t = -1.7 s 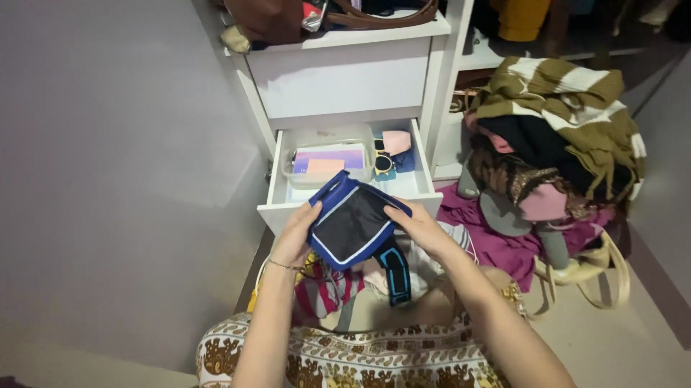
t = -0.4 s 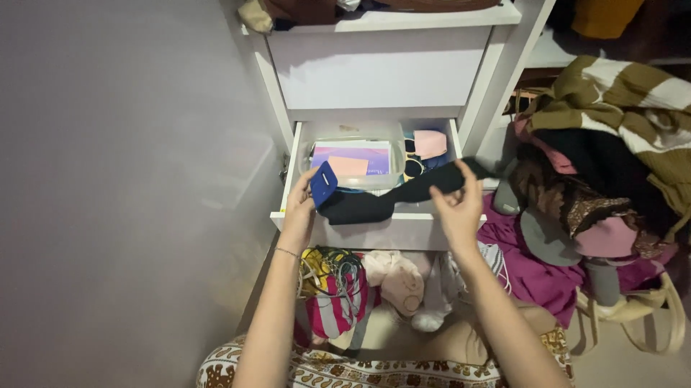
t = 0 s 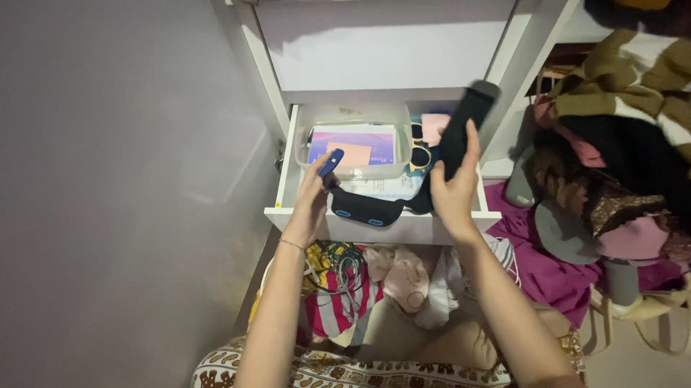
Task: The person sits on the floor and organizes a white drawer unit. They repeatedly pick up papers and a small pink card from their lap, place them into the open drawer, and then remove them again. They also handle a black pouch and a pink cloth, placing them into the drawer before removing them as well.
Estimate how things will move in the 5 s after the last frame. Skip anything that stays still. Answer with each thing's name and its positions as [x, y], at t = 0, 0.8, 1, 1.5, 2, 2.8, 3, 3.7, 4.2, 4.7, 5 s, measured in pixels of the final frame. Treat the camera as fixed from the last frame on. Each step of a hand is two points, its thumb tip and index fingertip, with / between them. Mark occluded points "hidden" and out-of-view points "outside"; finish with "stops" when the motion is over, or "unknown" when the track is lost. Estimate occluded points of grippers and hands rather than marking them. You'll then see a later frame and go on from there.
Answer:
black and blue phone armband: [367, 207] [370, 198] [373, 195] [374, 195] [354, 186] [359, 190] [360, 189] [356, 189] [353, 185] [356, 190] [357, 190]
left hand: [321, 176]/[329, 150] [353, 200]/[331, 152] [356, 203]/[335, 153] [358, 200]/[345, 156] [309, 166]/[318, 182] [329, 172]/[339, 164] [334, 174]/[342, 160] [325, 180]/[337, 188] [322, 179]/[339, 190] [332, 175]/[336, 155] [314, 180]/[333, 158]
right hand: [439, 165]/[472, 123] [407, 165]/[397, 149] [389, 166]/[385, 158] [383, 176]/[390, 171] [382, 178]/[385, 162] [362, 175]/[361, 178] [364, 175]/[363, 180] [358, 171]/[358, 182] [352, 170]/[356, 184] [340, 163]/[338, 174] [351, 167]/[348, 168]

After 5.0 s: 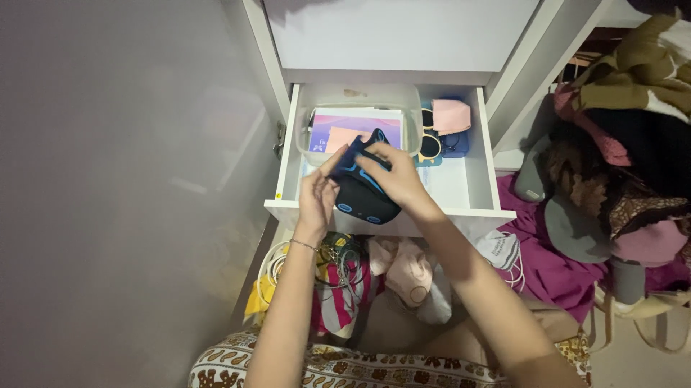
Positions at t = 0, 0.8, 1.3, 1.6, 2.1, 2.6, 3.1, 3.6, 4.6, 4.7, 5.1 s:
black and blue phone armband: [367, 183] [372, 177] [371, 178] [371, 182] [374, 188] [370, 188] [368, 190] [368, 190] [371, 198] stops
left hand: [321, 171]/[340, 147] [340, 169]/[338, 147] [311, 170]/[303, 150] [293, 174]/[285, 156] [359, 182]/[360, 155] [348, 179]/[343, 180] [345, 180]/[335, 185] [351, 178]/[343, 179] [357, 181]/[345, 182] [349, 174]/[339, 180] [333, 167]/[328, 177]
right hand: [361, 157]/[358, 158] [375, 163]/[387, 174] [369, 172]/[379, 182] [369, 171]/[377, 182] [366, 182]/[367, 180] [367, 183]/[370, 181] [370, 179]/[366, 180] [370, 180]/[358, 171] [368, 181]/[363, 165] stops

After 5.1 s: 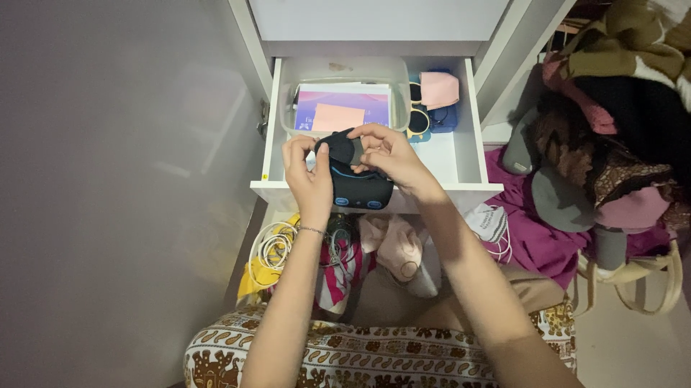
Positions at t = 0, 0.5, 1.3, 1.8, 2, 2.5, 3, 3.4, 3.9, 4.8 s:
black and blue phone armband: [358, 175] [359, 178] [349, 158] [384, 200] [391, 211] [382, 215] [362, 217] [358, 224] [362, 224] [371, 234]
left hand: [321, 143]/[317, 154] [331, 145]/[329, 162] [311, 142]/[309, 158] [302, 218]/[311, 228] [304, 224]/[315, 235] [305, 226]/[314, 240] [303, 221]/[313, 235] [303, 242]/[307, 259] [311, 250]/[314, 264] [360, 230]/[333, 204]
right hand: [362, 159]/[350, 137] [354, 161]/[350, 149] [354, 155]/[350, 132] [372, 283]/[374, 266] [385, 305]/[392, 292] [414, 320]/[430, 313] [443, 310]/[473, 292] [453, 208]/[467, 188] [411, 216]/[398, 217] [386, 235]/[384, 243]

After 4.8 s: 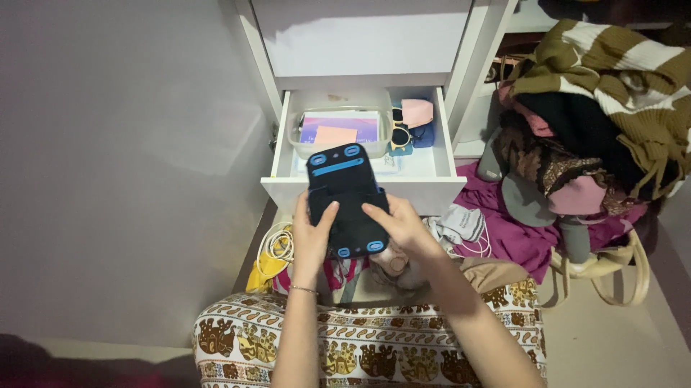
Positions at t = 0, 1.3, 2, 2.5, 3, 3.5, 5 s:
black and blue phone armband: [347, 200] [327, 119] [316, 127] stops
pale pink underwear: [391, 262] [391, 262] [391, 262] [391, 262] [391, 262] [391, 262] [377, 239]
left hand: [339, 201]/[320, 185] [302, 155]/[302, 168] [300, 159]/[301, 171] [300, 159]/[301, 171] [304, 159]/[304, 173] [306, 163]/[304, 177] [375, 268]/[373, 239]
right hand: [359, 203]/[358, 212] [336, 111]/[343, 105] [329, 127]/[337, 119] [331, 120]/[332, 106] [344, 125]/[339, 102] [412, 210]/[404, 197] [390, 258]/[385, 247]

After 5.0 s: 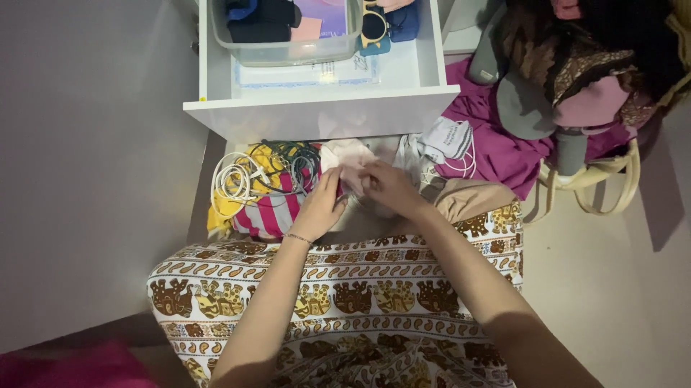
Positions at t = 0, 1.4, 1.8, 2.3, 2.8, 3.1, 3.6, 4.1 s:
pale pink underwear: [350, 164] [341, 172] [344, 171] [341, 170] [344, 175] [335, 165] [354, 183] [354, 155]
thin brown elastic band: hidden [370, 156] [375, 128] [362, 90] [376, 87] hidden hidden hidden
left hand: [347, 203]/[343, 168] [313, 173]/[312, 167] [311, 173]/[308, 159] [312, 175]/[313, 151] [306, 183]/[322, 165] [313, 167]/[314, 159] [341, 181]/[322, 133] [279, 144]/[281, 129]
right hand: [364, 188]/[358, 177] [375, 158]/[368, 159] [371, 139]/[367, 137] [366, 107]/[364, 70] [378, 102]/[379, 54] [344, 134]/[346, 86] [347, 120]/[343, 119] [372, 152]/[367, 118]

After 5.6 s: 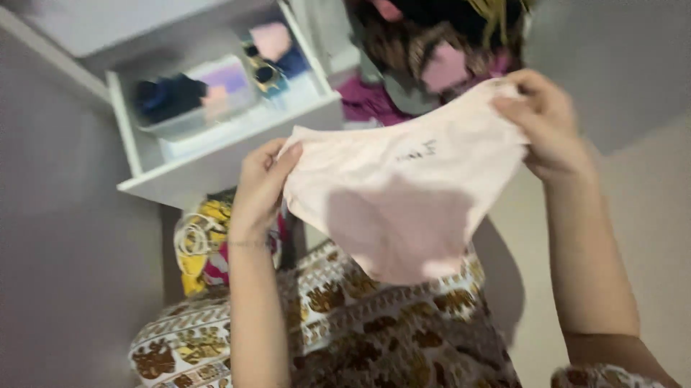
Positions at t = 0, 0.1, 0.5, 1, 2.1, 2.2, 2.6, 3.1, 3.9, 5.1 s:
pale pink underwear: [402, 183] [400, 198] [393, 201] [394, 201] [384, 196] [383, 196] [382, 195] [384, 193] [425, 187] [420, 187]
left hand: [300, 148]/[308, 146] [326, 162]/[328, 163] [334, 188]/[334, 195] [344, 198]/[330, 191] [321, 195]/[327, 179] [321, 199]/[325, 178] [320, 202]/[324, 176] [322, 202]/[326, 175] [393, 200]/[404, 164] [413, 202]/[418, 176]
right hand: [494, 102]/[504, 91] [477, 141]/[481, 128] [442, 204]/[443, 155] [407, 271]/[391, 231] [398, 216]/[383, 210] [389, 196]/[377, 192] [384, 184]/[382, 168] [358, 202]/[365, 170] [396, 182]/[397, 164] [440, 170]/[439, 161]

